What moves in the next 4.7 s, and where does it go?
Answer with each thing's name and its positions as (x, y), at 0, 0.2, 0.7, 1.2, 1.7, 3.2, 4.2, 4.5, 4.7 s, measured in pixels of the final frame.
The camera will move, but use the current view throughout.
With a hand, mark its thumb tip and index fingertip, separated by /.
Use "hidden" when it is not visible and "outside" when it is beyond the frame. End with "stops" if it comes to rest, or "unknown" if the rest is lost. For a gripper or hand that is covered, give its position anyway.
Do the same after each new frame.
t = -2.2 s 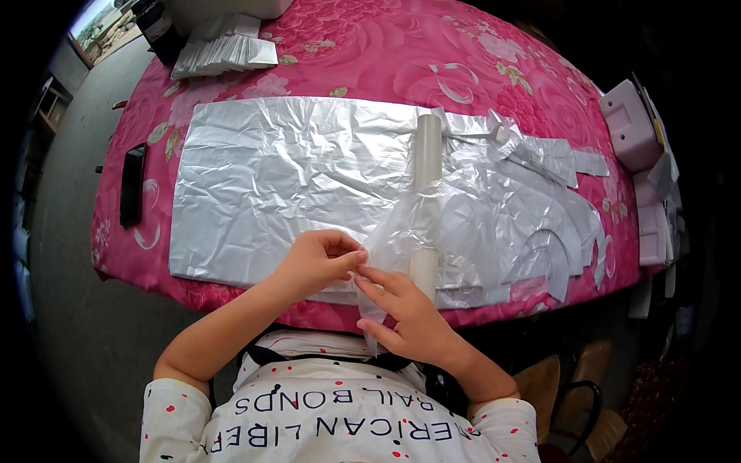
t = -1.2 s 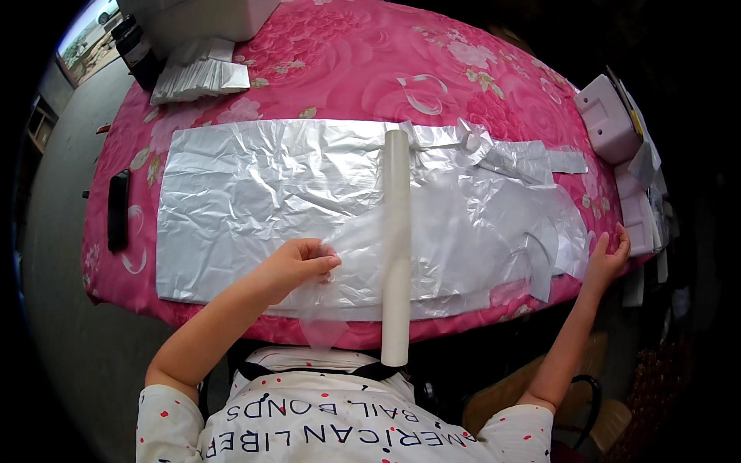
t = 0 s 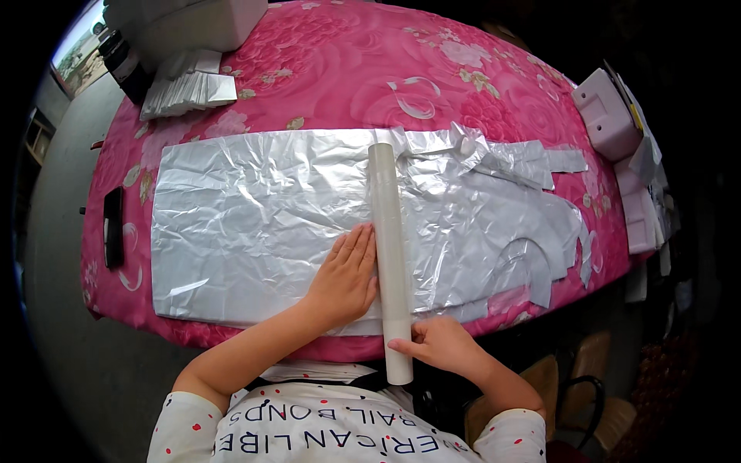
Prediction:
white plastic pipe: (390, 257) (386, 257) (388, 258) (388, 258) (388, 258) (384, 260) (375, 258) (379, 261) (336, 264)
translucent plastic bag: (399, 231) (399, 231) (412, 216) (306, 203) (286, 229) (273, 231) (310, 228) (312, 230) (302, 233)
left hand: (376, 279)/(373, 235) (373, 278)/(368, 236) (372, 283)/(371, 237) (377, 279)/(374, 234) (319, 276)/(308, 223) (182, 220)/(186, 205) (323, 129)/(355, 150) (280, 152)/(315, 172) (201, 181)/(244, 195)
right hand: (390, 340)/(410, 341) (380, 236)/(391, 249) (507, 118)/(501, 106) (194, 202)/(206, 151) (304, 188)/(282, 163) (384, 309)/(375, 271) (366, 310)/(358, 272) (390, 317)/(379, 274) (307, 328)/(290, 275)

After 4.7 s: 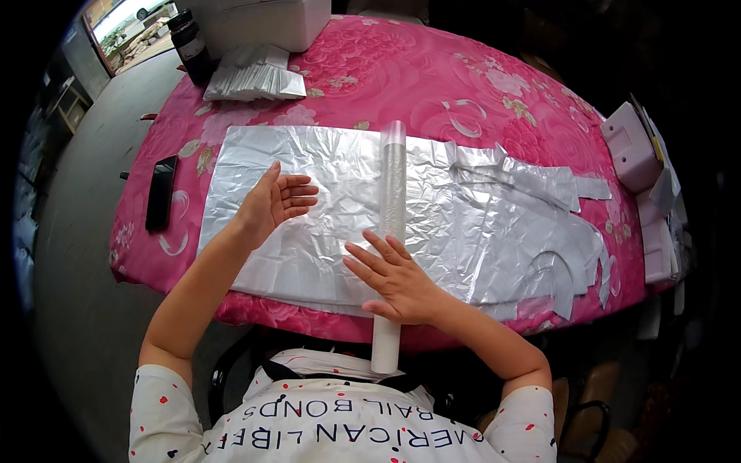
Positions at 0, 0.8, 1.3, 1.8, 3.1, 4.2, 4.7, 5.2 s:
white plastic pipe: (391, 252) (248, 239) (225, 200) (292, 192) (294, 202) (320, 231) (301, 294) (297, 297)
translucent plastic bag: (365, 220) (247, 201) (224, 174) (295, 161) (301, 171) (334, 201) (320, 259) (316, 267)
left hand: (273, 160)/(309, 181) (221, 316)/(218, 297) (231, 342)/(252, 298) (288, 324)/(304, 289) (300, 304)/(297, 288) (282, 285)/(299, 283) (272, 348)/(275, 337) (268, 348)/(276, 344)
right hand: (356, 309)/(346, 258) (228, 271)/(212, 245) (208, 189)/(215, 179) (294, 206)/(289, 196) (302, 254)/(314, 255) (289, 293)/(297, 281) (395, 183)/(389, 184) (367, 201)/(372, 208)

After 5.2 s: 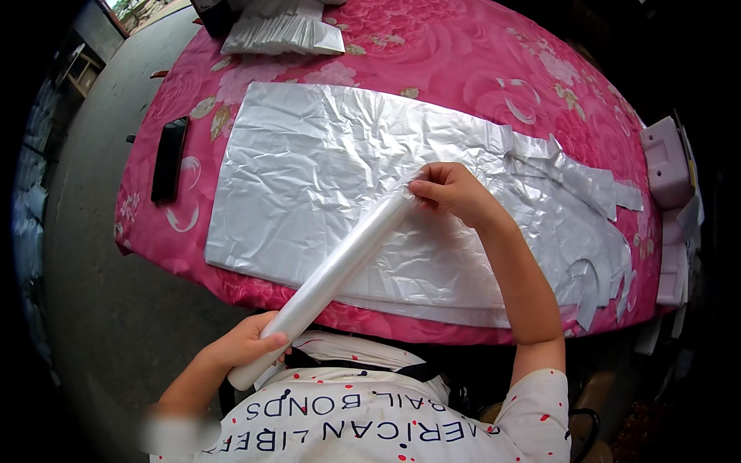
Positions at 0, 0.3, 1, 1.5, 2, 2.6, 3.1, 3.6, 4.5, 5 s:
white plastic pipe: (323, 284) (334, 292) (381, 233) (379, 242) (485, 175) (393, 139) (391, 128) stops
translucent plastic bag: (347, 252) (454, 199) (396, 209) (393, 208) (391, 213) (383, 218) (384, 223) (383, 241) (389, 209) (387, 200)
left hand: (288, 340)/(295, 332) (258, 359)/(269, 347) (369, 307)/(395, 266) (373, 344)/(397, 289) (367, 335)/(400, 290) (371, 322)/(402, 302) (351, 333)/(376, 317) (360, 278)/(379, 243) (382, 258)/(381, 207) (367, 247)/(384, 223)
right hand: (412, 182)/(416, 189) (516, 142)/(514, 147) (428, 135)/(428, 140) (412, 217)/(408, 186) (497, 214)/(500, 178) (423, 153)/(408, 124) (401, 285)/(373, 255) (402, 267)/(394, 251) (402, 232)/(405, 188) (410, 229)/(395, 209)

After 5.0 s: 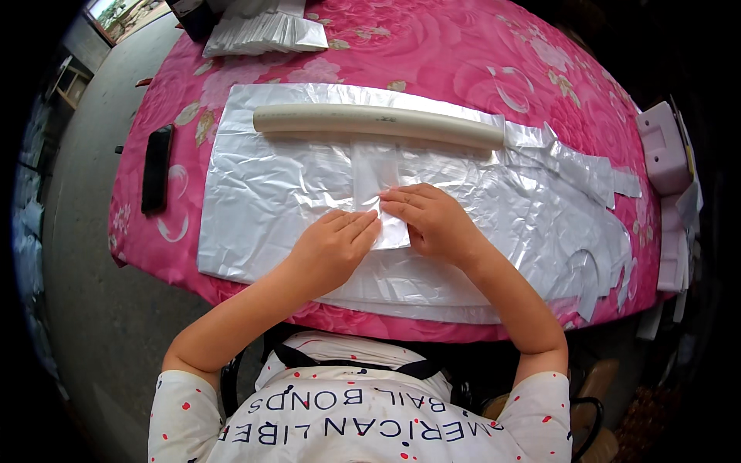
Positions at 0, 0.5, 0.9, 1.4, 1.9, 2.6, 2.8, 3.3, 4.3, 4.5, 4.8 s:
white plastic pipe: (382, 120) (382, 120) (382, 120) (382, 120) (382, 120) (382, 120) (382, 120) (382, 120) (406, 166) (421, 203) (455, 224)
translucent plastic bag: (377, 199) (377, 205) (375, 194) (382, 199) (374, 201) (286, 310) (301, 187) (327, 9) (321, 9) stops
translucent plastic bag: (417, 199) (417, 199) (417, 199) (417, 199) (417, 199) (408, 198) (392, 213) (378, 213) (449, 217) stops
left hand: (359, 248)/(376, 223) (360, 246)/(360, 217) (361, 220)/(337, 172) (405, 246)/(376, 173) (297, 270)/(312, 258) (283, 329)/(278, 315) (262, 296)/(249, 269) (267, 304)/(255, 277) (369, 274)/(368, 219) (423, 276)/(437, 209) (463, 300)/(476, 246)
right hand: (402, 227)/(386, 207) (398, 220)/(397, 222) (388, 201)/(402, 217) (391, 216)/(408, 219) (361, 204)/(366, 162) (295, 310)/(292, 300) (307, 202)/(311, 194) (332, 9)/(338, 15) (469, 244)/(471, 213) (463, 276)/(459, 244) (542, 236)/(549, 211)

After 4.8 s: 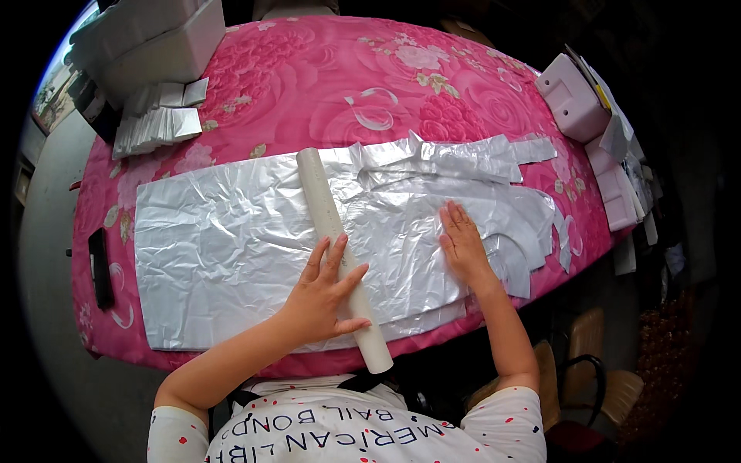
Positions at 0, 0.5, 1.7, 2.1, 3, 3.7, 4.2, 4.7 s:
white plastic pipe: (339, 257) (357, 266) (354, 268) stops
translucent plastic bag: (370, 243) (376, 244) (331, 263) (330, 256) (364, 245) (369, 225) (274, 245) (288, 250)
left hand: (368, 323)/(363, 271) (388, 331)/(384, 283) (185, 288)/(184, 283) (167, 277)/(164, 262) (341, 299)/(333, 253) unknown
right hand: (444, 237)/(444, 211) (518, 228)/(519, 225) (403, 266)/(423, 223) (520, 235)/(540, 224) (363, 343)/(382, 340) (389, 93)/(370, 84) (174, 297)/(171, 264) (368, 296)/(358, 260)

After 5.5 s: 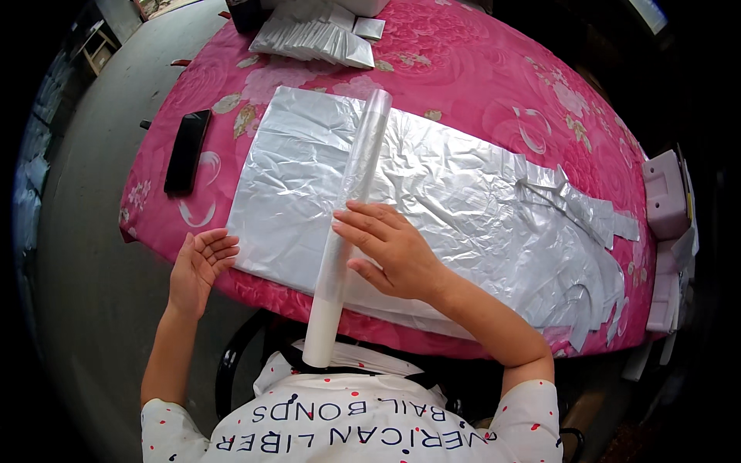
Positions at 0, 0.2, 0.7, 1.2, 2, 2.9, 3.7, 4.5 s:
white plastic pipe: (344, 229) (324, 222) (266, 198) (328, 197) (332, 279) (324, 284) (350, 306) (376, 260)
translucent plastic bag: (357, 191) (332, 181) (270, 166) (346, 157) (364, 246) (356, 247) (407, 231) (401, 218)
left hand: (188, 230)/(225, 228) (188, 275)/(221, 269) (263, 313)/(233, 267) (299, 336)/(305, 307) (292, 327)/(307, 336) (275, 334)/(303, 342) (300, 316)/(312, 286) (373, 350)/(393, 295)
right hand: (343, 271)/(331, 231) (315, 259)/(300, 218) (241, 186)/(251, 141) (313, 169)/(325, 148) (439, 154)/(442, 149) (402, 189)/(403, 198) (475, 155)/(473, 160) outside

